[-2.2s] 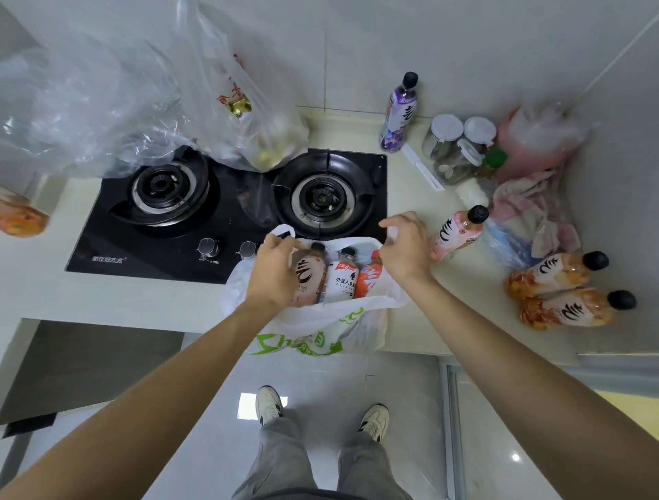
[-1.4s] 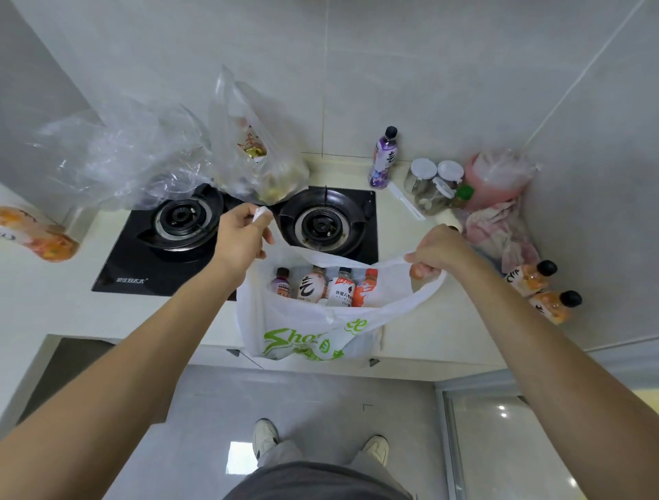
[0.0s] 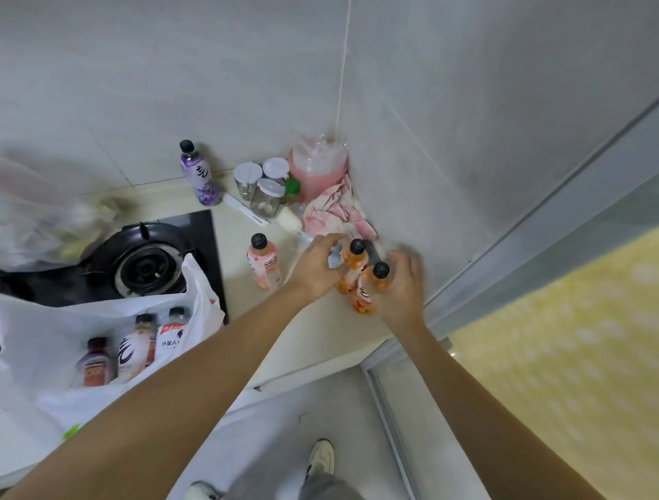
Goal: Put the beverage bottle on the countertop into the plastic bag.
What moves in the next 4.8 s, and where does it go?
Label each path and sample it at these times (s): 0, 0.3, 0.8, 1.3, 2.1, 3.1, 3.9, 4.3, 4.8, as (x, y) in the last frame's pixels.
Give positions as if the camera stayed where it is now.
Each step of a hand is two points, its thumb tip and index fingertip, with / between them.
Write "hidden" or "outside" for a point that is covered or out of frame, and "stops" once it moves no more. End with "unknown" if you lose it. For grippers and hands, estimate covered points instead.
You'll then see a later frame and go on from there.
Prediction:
white plastic shopping bag with green print: (93, 366) (93, 366) (93, 366) (93, 366) (93, 366) (93, 366) (128, 393) (129, 394) (143, 391)
orange drink bottle with black cap: (352, 265) (355, 262) (310, 249) (68, 267) (100, 334) (127, 348) hidden hidden (97, 359)
orange drink bottle with black cap: (370, 288) (373, 285) (360, 260) (147, 229) (130, 330) (139, 340) stops
left hand: (347, 269)/(343, 241) (364, 280)/(360, 255) (325, 267)/(307, 234) (69, 261)/outside (106, 340)/(77, 326) (117, 349)/(108, 347) (144, 355)/(128, 325) (115, 355)/(104, 309) (63, 401)/(56, 331)
right hand: (365, 283)/(383, 263) (360, 293)/(377, 270) (345, 267)/(367, 238) (123, 226)/(161, 190) (100, 337)/(145, 309) (146, 369)/(164, 333) (174, 311)/(158, 308) (153, 335)/(126, 325) (160, 352)/(169, 307)

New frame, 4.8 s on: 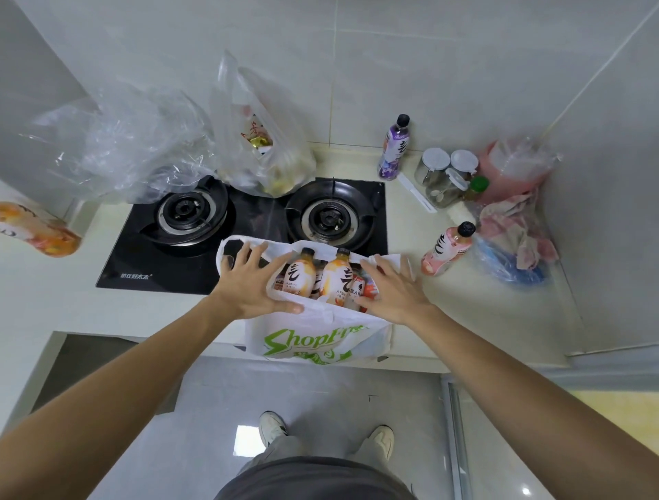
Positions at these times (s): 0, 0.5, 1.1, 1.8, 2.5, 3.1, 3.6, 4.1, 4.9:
purple drink bottle with black cap: (393, 148) (393, 148) (393, 148) (397, 146) (367, 168) (328, 248) (308, 282) stops
pink drink bottle with black cap: (447, 248) (447, 248) (449, 246) (449, 219) (436, 182) (369, 260) (360, 274) (366, 279) (363, 280)
left hand: (302, 309)/(291, 250) (309, 269)/(305, 243) (404, 181)/(394, 158) (409, 149)/(395, 135) (382, 163)/(356, 148) (347, 227)/(328, 214) (339, 258)/(316, 250) (339, 265)/(310, 255) (315, 255)/(301, 229)
right hand: (355, 297)/(363, 261) (380, 272)/(390, 251) (445, 250)/(461, 218) (432, 231)/(450, 211) (415, 191)/(438, 170) (355, 250)/(372, 232) (341, 274)/(366, 264) (346, 274)/(371, 268) (366, 268)/(379, 277)

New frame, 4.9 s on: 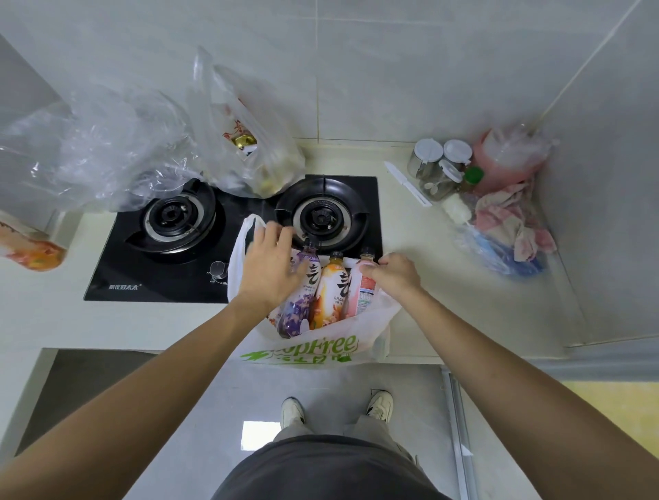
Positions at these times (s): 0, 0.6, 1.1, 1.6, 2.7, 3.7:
white plastic shopping bag with green print: (312, 332) (310, 328) (311, 322) (322, 312) (464, 279) (453, 267)
left hand: (305, 259)/(290, 234) (270, 216)/(271, 233) (251, 208)/(264, 218) (274, 177)/(292, 191) (521, 137)/(531, 155) (498, 144)/(482, 159)
right hand: (359, 269)/(374, 278) (384, 221)/(376, 229) (393, 208)/(380, 216) (429, 193)/(413, 206) (609, 145)/(585, 159) (556, 151)/(553, 168)

